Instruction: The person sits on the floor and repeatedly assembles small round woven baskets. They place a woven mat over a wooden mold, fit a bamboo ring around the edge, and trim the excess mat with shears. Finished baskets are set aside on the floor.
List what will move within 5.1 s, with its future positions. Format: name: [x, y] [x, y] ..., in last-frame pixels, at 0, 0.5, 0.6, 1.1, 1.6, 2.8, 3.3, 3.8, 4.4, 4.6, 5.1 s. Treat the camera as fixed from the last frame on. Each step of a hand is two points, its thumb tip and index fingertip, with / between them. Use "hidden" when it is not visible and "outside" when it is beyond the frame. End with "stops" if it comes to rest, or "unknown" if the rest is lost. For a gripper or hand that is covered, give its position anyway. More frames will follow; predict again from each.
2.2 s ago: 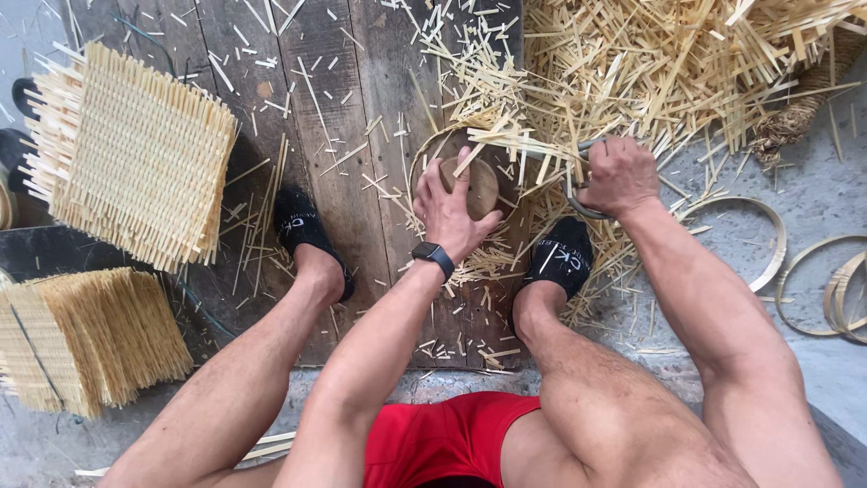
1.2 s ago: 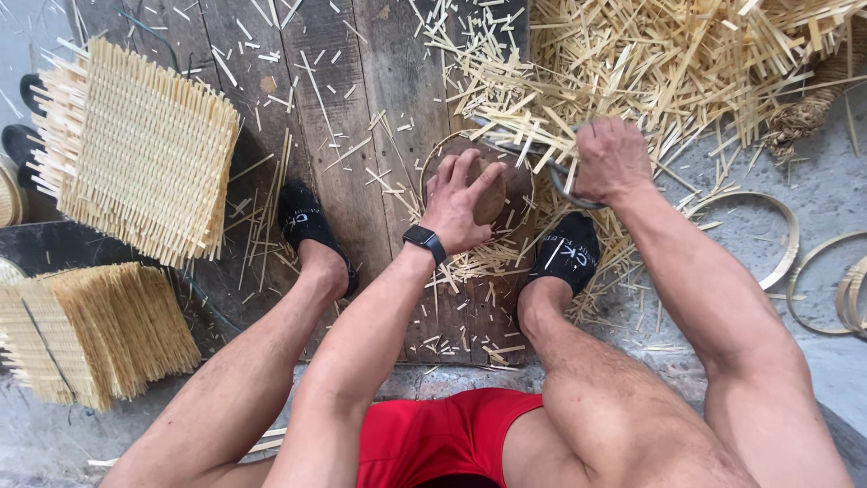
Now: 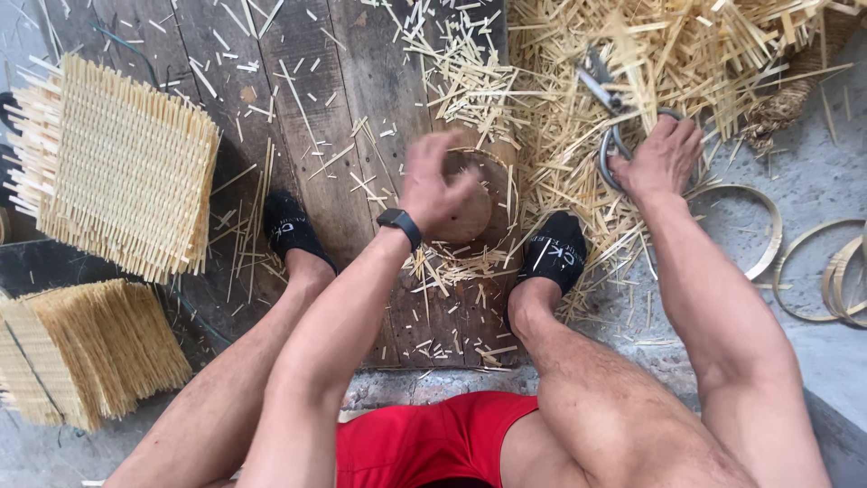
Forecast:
round dark wooden mold: [461, 201] [461, 201] [461, 201] [469, 207] [465, 180] [547, 200] [508, 204] [446, 163] stops
small round woven basket: [461, 201] [473, 209] [473, 210] [471, 207] [467, 181] [379, 99] hidden hidden hidden hidden hidden
woven bamboo mat: [129, 168] [129, 168] [129, 168] [129, 168] [129, 168] [129, 168] [129, 168] [129, 168] [109, 141] [106, 136] [122, 147]
left hand: [474, 173]/[463, 134] [491, 156]/[479, 150] [491, 153]/[479, 146] [425, 205]/[422, 204] [449, 222]/[451, 221] [333, 92]/[329, 86] [465, 122]/[463, 151] [332, 147]/[284, 106] [122, 141]/[102, 127] [91, 136]/[83, 127] [199, 203]/[151, 165]
right hand: [620, 162]/[657, 126] [513, 194]/[522, 195] [514, 192]/[524, 192] [515, 200]/[521, 201] [504, 213]/[506, 217] [596, 218]/[557, 197] [553, 215]/[521, 189] [496, 169]/[485, 179] [562, 162]/[553, 157] [555, 166]/[545, 165] [554, 168]/[546, 167]

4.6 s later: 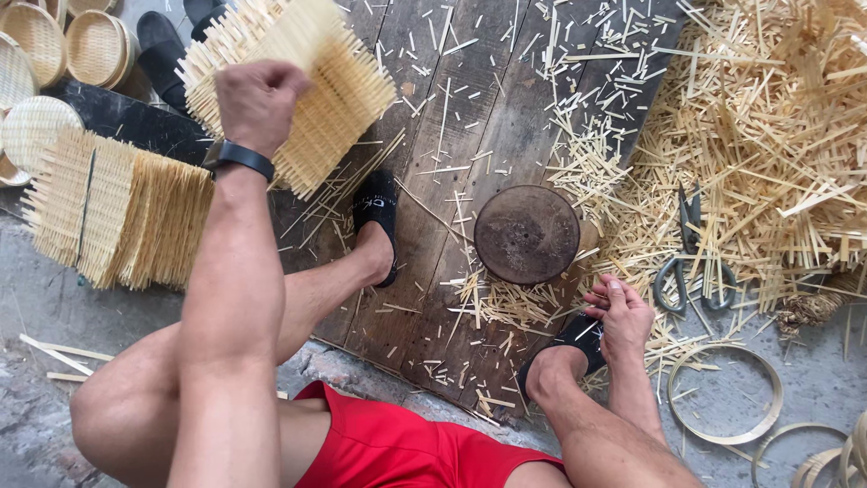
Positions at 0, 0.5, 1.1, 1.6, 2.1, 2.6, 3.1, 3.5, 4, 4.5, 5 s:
woven bamboo mat: [305, 81] [298, 92] [507, 111] [530, 242] [527, 250] stops
thin bamboo ring: [725, 393] [725, 393] [725, 393] [725, 393] [725, 393] [709, 423] [687, 434] [595, 398] [546, 325] [554, 245] [533, 246]
left hand: [296, 76]/[293, 67] [321, 163]/[303, 116] [424, 188]/[451, 176] [476, 233]/[466, 214] [442, 220]/[417, 198] [425, 197]/[411, 169] [668, 247]/[634, 295] [538, 216]/[521, 278] [491, 205]/[473, 228] [485, 176]/[497, 192] [477, 220]/[477, 214]
right hand: [613, 282]/[603, 278] [611, 284]/[602, 280] [662, 272]/[622, 258] [574, 265]/[578, 260] [675, 363]/[700, 372] [759, 446]/[767, 448] [644, 330]/[652, 327] [530, 255]/[551, 259] [604, 264]/[571, 277] [613, 254]/[610, 240] [580, 257]/[591, 234]

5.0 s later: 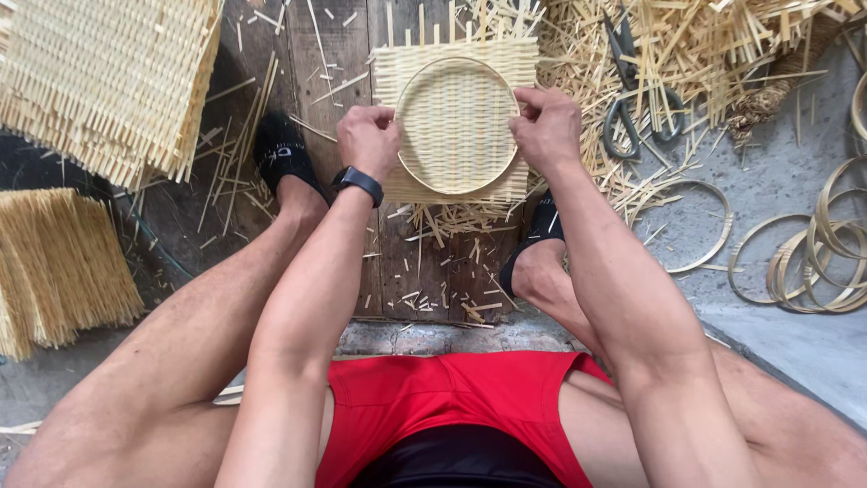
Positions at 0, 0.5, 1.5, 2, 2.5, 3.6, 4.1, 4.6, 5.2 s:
large metal shears: [631, 85] [631, 85] [631, 85] [631, 85] [631, 85] [631, 85] [629, 84] [646, 189] [693, 27]
round dark wooden mold: [458, 125] [458, 125] [458, 125] [458, 125] [458, 125] [458, 125] [458, 125] [460, 143] [459, 141]
woven bamboo mat: [457, 119] [457, 119] [457, 119] [457, 119] [479, 121] [457, 124] [467, 120] [471, 135] [469, 133]
heap of bamboo trimmings: [664, 52] [664, 52] [664, 52] [664, 52] [664, 52] [664, 52] [664, 52] [664, 52] outside
left hand: [394, 121]/[392, 114] [398, 128]/[393, 117] [404, 126]/[398, 116] [403, 129]/[400, 120] [460, 71]/[464, 64] [470, 99]/[444, 77] [460, 181]/[472, 168] [505, 170]/[476, 99] [515, 154]/[455, 95]
right hand: [515, 121]/[518, 91] [512, 118]/[516, 100] [516, 121]/[521, 105] [517, 122]/[523, 110] [430, 180]/[424, 129] [655, 36]/[665, 72] [623, 134]/[658, 106] [651, 228]/[640, 205] [690, 46]/[694, 48]

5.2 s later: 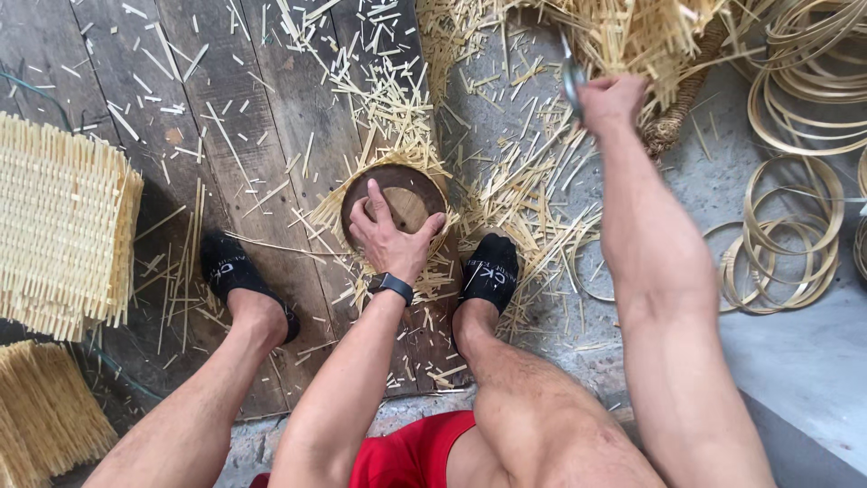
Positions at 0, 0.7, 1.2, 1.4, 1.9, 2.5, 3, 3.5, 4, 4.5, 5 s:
large metal shears: [572, 79] [505, 218] [482, 174] [487, 178] [478, 172] [474, 171] [465, 170] [482, 172] [471, 171] stops
heap of bamboo trimmings: [637, 34] [539, 98] stops
left hand: [440, 219]/[370, 179] [431, 210]/[370, 167] [440, 221]/[384, 171] [435, 234]/[396, 173] [436, 241]/[422, 179] [418, 261]/[437, 203] [426, 243]/[416, 191] [423, 236]/[396, 185] [434, 230]/[387, 175] [413, 250]/[414, 182] [425, 254]/[416, 184]
right hand: [579, 92]/[582, 92] [494, 241]/[519, 206] [494, 193]/[520, 173] [504, 179]/[518, 174] [505, 184]/[520, 161] [511, 175]/[521, 175] [507, 170]/[517, 167] [501, 174]/[524, 173] [514, 163]/[521, 165] [516, 172]/[515, 165] [502, 178]/[512, 171]

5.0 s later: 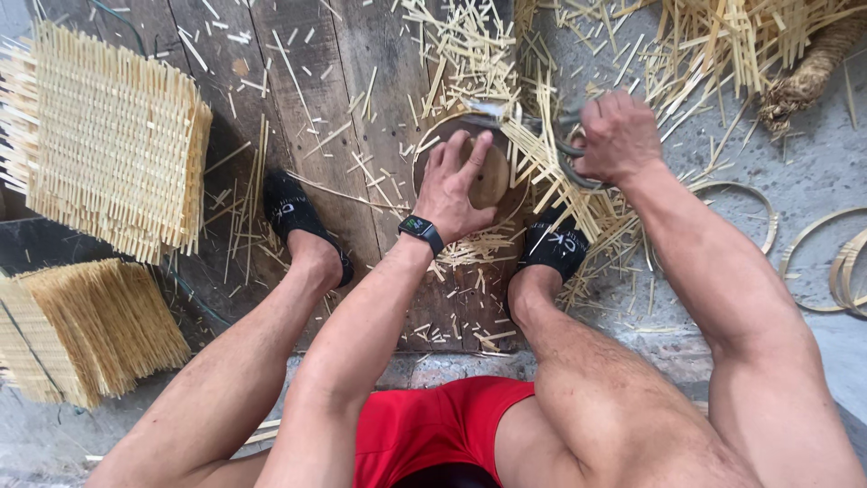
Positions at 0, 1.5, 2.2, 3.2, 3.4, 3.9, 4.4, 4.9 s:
large metal shears: [545, 126] [690, 109] [671, 98] stops
round dark wooden mold: [471, 169] [475, 170] [475, 170] [480, 162] [477, 153] [496, 164] [578, 193] [468, 137]
woven bamboo mat: [471, 169] [465, 168] [482, 172] [480, 162] [477, 155] [484, 147] outside outside
thin bamboo ring: [471, 169] [465, 168] [482, 172] [480, 162] [477, 156] [491, 155] outside outside
left hand: [488, 214]/[489, 134] [446, 98]/[439, 103] [474, 93]/[463, 86] [453, 200]/[457, 200] [445, 186]/[448, 182] [450, 153]/[453, 130] [291, 8]/[294, 4] [275, 54]/[212, 15]
right hand: [586, 134]/[600, 125] [655, 151]/[709, 140] [536, 153]/[542, 158] [519, 192]/[520, 197] [522, 177]/[528, 177] [526, 176]/[504, 162] [643, 204]/[605, 181] [510, 155]/[497, 134]

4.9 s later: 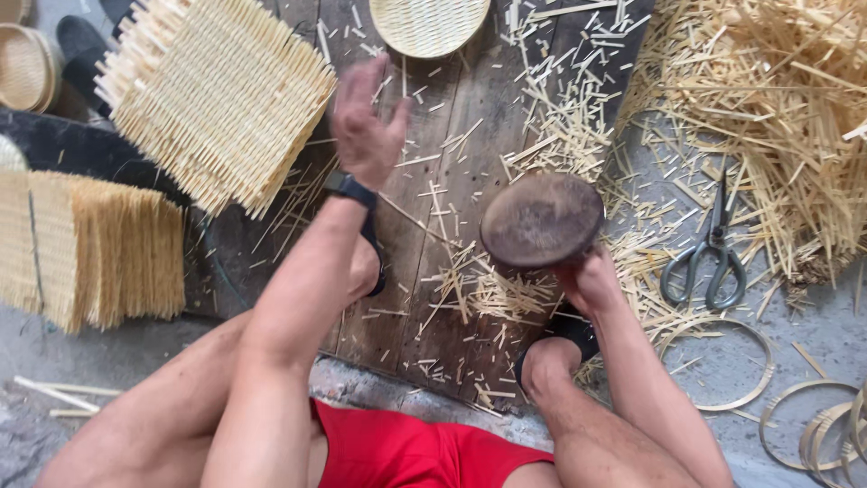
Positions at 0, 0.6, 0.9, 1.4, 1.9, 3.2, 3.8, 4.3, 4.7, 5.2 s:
round dark wooden mold: [542, 222] [515, 207] [515, 207] hidden hidden hidden hidden hidden hidden hidden
woven bamboo mat: [228, 98] [233, 95] [235, 106] [521, 210] [496, 209] [519, 219] stops
thin bamboo ring: [715, 363] [715, 363] [715, 363] [715, 363] [715, 363] [659, 243] [566, 258] [523, 197] [515, 209] [516, 209]
left hand: [411, 97]/[383, 52] [277, 142]/[248, 107] [129, 78]/[106, 41] [483, 263]/[482, 226] [441, 219]/[427, 190] [557, 198]/[579, 217] [480, 166]/[472, 207] [460, 181]/[457, 178] [459, 203]/[453, 197] [460, 200]/[454, 196]
right hand: [564, 246]/[557, 224] [558, 252]/[543, 254] [570, 257]/[559, 251] [562, 232]/[567, 227] [581, 255]/[595, 243] [823, 327]/[767, 300] [716, 214]/[658, 258] [588, 216]/[592, 206] [574, 220]/[581, 208] [574, 221]/[582, 216]

